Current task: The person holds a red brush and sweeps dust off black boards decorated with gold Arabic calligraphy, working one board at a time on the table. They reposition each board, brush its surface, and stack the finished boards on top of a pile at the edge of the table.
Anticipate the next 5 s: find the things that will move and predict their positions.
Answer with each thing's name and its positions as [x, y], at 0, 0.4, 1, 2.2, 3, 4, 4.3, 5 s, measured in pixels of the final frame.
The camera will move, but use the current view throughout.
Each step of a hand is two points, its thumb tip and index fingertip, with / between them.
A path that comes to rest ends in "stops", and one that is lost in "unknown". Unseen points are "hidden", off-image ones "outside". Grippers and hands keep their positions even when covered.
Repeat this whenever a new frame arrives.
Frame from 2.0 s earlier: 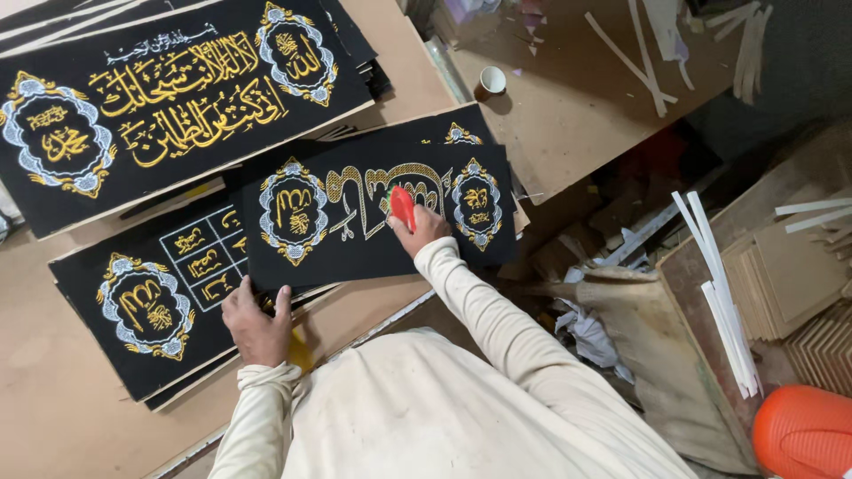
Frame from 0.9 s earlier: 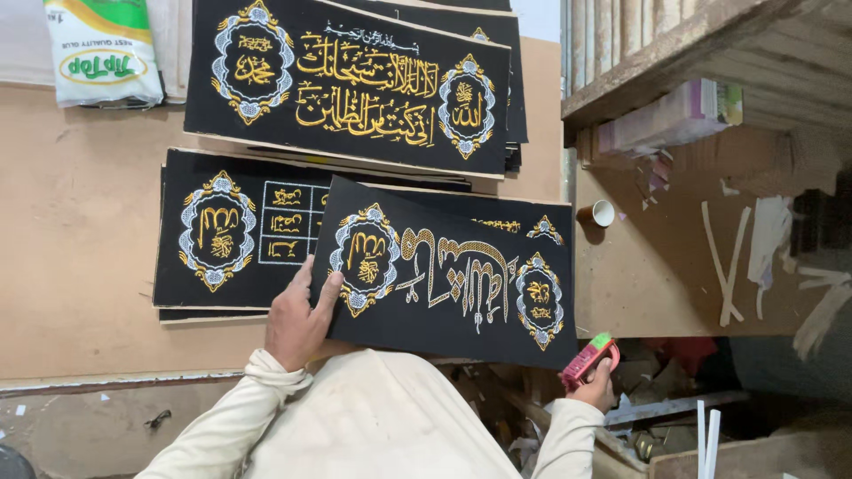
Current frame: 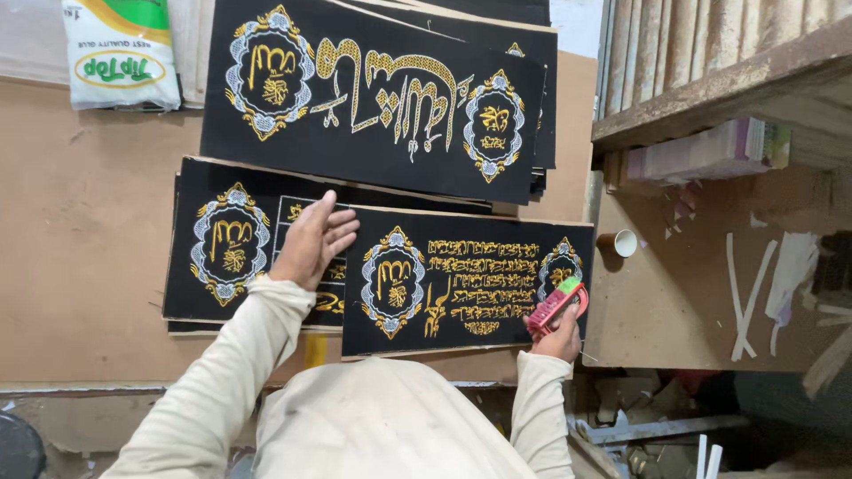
red hand brush: [556, 306] [608, 346] [581, 335] [456, 328] [475, 325] [471, 346] [459, 320] [482, 335]
black board with gold text lines and two medallions: [469, 282] [469, 282] [463, 269] [339, 242] [342, 246] [356, 266] [348, 275] [339, 275]
left hand: [322, 195]/[332, 197] [366, 105]/[385, 136] [361, 313]/[336, 276] [227, 331]/[159, 281] [224, 337]/[175, 297] [219, 332]/[191, 298] [175, 313]/[178, 298] [177, 313]/[171, 312]
right hand: [579, 307]/[557, 304] [631, 344]/[607, 344] [603, 320]/[585, 336] [462, 318]/[453, 310] [483, 317]/[474, 311] [487, 333]/[476, 324] [453, 310]/[465, 328] [465, 330]/[476, 348]

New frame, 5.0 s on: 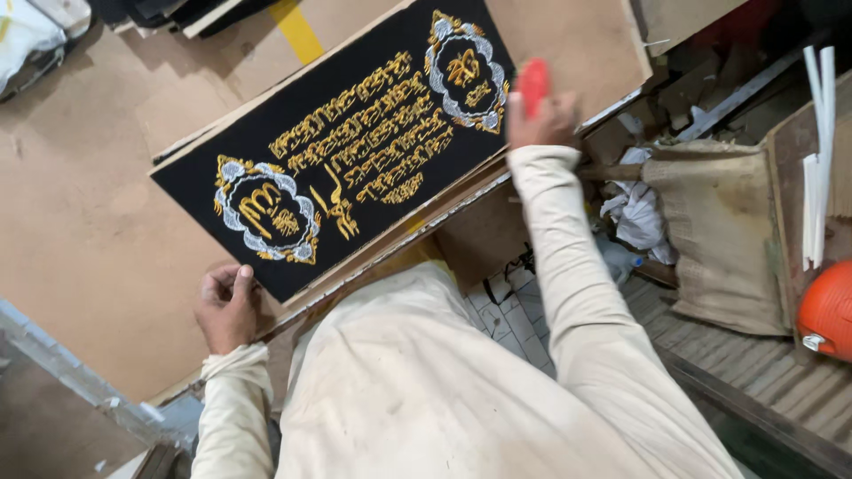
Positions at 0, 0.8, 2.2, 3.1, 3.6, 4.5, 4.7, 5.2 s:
red hand brush: [532, 88] [148, 273] [698, 62] [244, 217] [340, 55] [299, 287] [418, 165] [594, 112]
black board with gold text lines and two medallions: [353, 149] [362, 137] outside outside stops
left hand: [245, 266]/[240, 269] [236, 254]/[233, 258] outside [219, 234]/[185, 213] [214, 235]/[182, 214] [228, 236]/[187, 221] [238, 232]/[202, 227] [218, 236]/[208, 242]
right hand: [513, 95]/[534, 107] [157, 288]/[169, 259] [684, 55]/[693, 89] [252, 226]/[269, 198] [309, 50]/[349, 59] [316, 308]/[329, 284] [404, 178]/[435, 184] [573, 106]/[593, 129]

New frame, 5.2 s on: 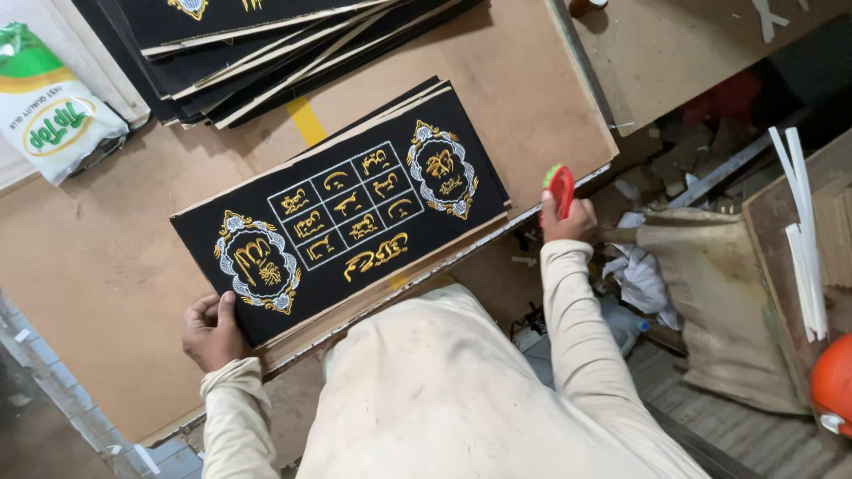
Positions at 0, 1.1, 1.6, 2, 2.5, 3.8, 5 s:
red hand brush: [559, 190] [561, 104] [583, 114] [524, 171] [493, 192] [283, 208] [285, 387]
black board with calligraphy in a nine-cell grid: [346, 210] [345, 183] outside stops
left hand: [228, 289]/[218, 294] [133, 309]/[119, 307] outside [282, 311]/[198, 303] [284, 340]/[238, 320] [246, 320]/[230, 296] [239, 315]/[220, 287]
right hand: [540, 185]/[561, 205] [550, 108]/[568, 129] [570, 120]/[588, 138] [507, 182]/[532, 193] [483, 178]/[499, 195] [289, 230]/[308, 214] [299, 381]/[296, 368]

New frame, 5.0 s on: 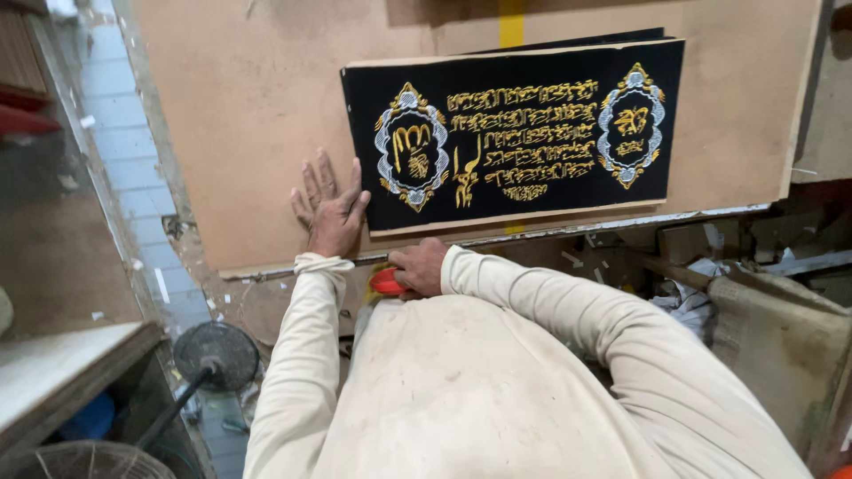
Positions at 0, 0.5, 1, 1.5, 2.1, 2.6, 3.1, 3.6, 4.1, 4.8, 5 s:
red hand brush: [387, 282] [780, 249] [732, 298] [758, 305] [401, 153] [763, 51] [332, 95] [514, 150] [738, 225] [764, 168] [779, 155]
black board with gold text lines and two medallions: [516, 137] [509, 136] [603, 61] outside stops
black board with gold text lines and two medallions: hidden hidden [508, 137] [508, 137] [508, 137] [508, 137] [508, 137] [508, 137] [503, 137] [526, 130] outside
left hand: [369, 194]/[361, 159] [361, 198]/[351, 192] [472, 113]/[439, 81] [362, 11]/[344, 7] [369, 159]/[358, 139] [364, 162]/[355, 143] [364, 166]/[355, 158] [361, 168]/[352, 148] [363, 169]/[355, 149] [326, 146]/[324, 161] [350, 41]/[348, 49]
right hand: [402, 283]/[404, 269] [766, 216]/[766, 246] [725, 278]/[736, 305] [759, 281]/[762, 299] [401, 182]/[412, 147] [743, 34]/[770, 51] [327, 120]/[349, 94] [504, 164]/[522, 172] [716, 206]/[733, 227] [749, 159]/[758, 181] [763, 143]/[769, 165]

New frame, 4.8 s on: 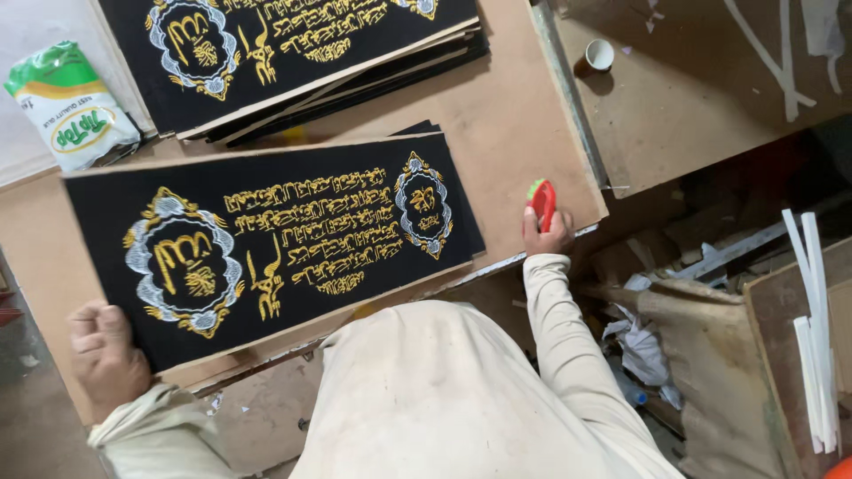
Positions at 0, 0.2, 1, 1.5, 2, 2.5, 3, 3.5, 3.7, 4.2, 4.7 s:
red hand brush: [542, 205] [548, 192] [456, 179] [298, 197] [133, 256] [201, 282] [347, 281] [284, 271] [395, 161] [524, 158] [523, 152]
black board with gold text lines and two medallions: [300, 239] [266, 137] [291, 75] [291, 75] [291, 75] [291, 75] [291, 75] [291, 75] [291, 75] [291, 75] hidden
black board with rows of small gold words: hidden [330, 243] [330, 243] [330, 243] [330, 243] [330, 243] [330, 243] [328, 235] [329, 233] [310, 231] outside
left hand: [107, 305]/[116, 315] [36, 248]/[53, 248] [201, 286]/[182, 281] [207, 299]/[191, 282] [197, 296]/[186, 282] [192, 300]/[185, 286] [206, 302]/[199, 289] [213, 290]/[199, 296] [215, 286]/[201, 295] [129, 301]/[127, 313] [49, 66]/[12, 67]
right hand: [527, 202]/[545, 216] [531, 187]/[547, 202] [446, 175]/[476, 159] [304, 211]/[286, 183] [120, 263]/[81, 231] [215, 291]/[171, 277] [347, 299]/[339, 276] [291, 292]/[267, 267] [388, 172]/[380, 143] [510, 157]/[536, 127] [512, 153]/[537, 124]

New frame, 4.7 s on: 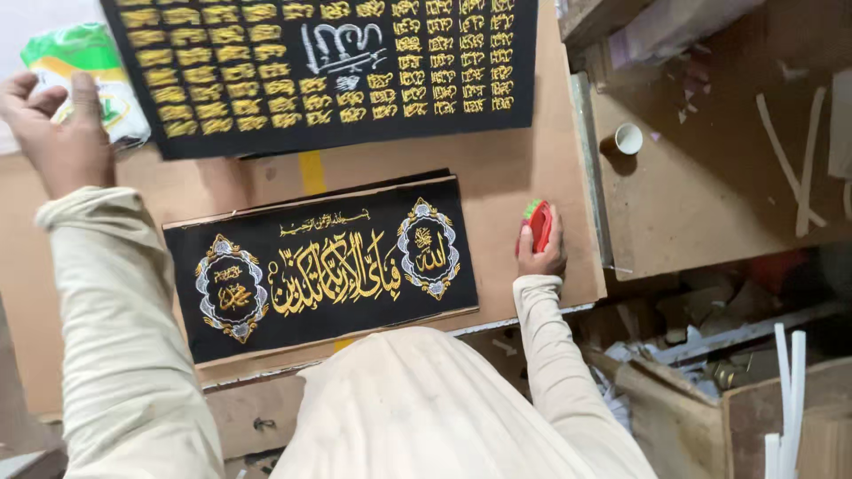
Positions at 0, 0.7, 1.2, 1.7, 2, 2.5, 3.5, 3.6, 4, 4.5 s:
red hand brush: [537, 226] [391, 205] [365, 213] [99, 284] [137, 243] [195, 412] [320, 260] [455, 206] [525, 236] [528, 236]
black board with rows of small gold words: [333, 47] [275, 139] stops
left hand: [76, 74]/[38, 67] [180, 311]/[169, 306] [192, 314]/[181, 306] [185, 324]/[156, 309] [172, 311]/[168, 313] [177, 309]/[168, 311] [205, 299]/[187, 303] [201, 298]/[184, 301] [186, 295]/[179, 304] [129, 299]/[122, 297]
right hand: [526, 224]/[555, 202] [381, 211]/[394, 173] [353, 214]/[360, 195] [83, 303]/[55, 254] [137, 255]/[111, 212] [218, 422]/[160, 418] [318, 271]/[304, 239] [438, 201]/[460, 168] [512, 229]/[544, 200] [517, 233]/[547, 209]

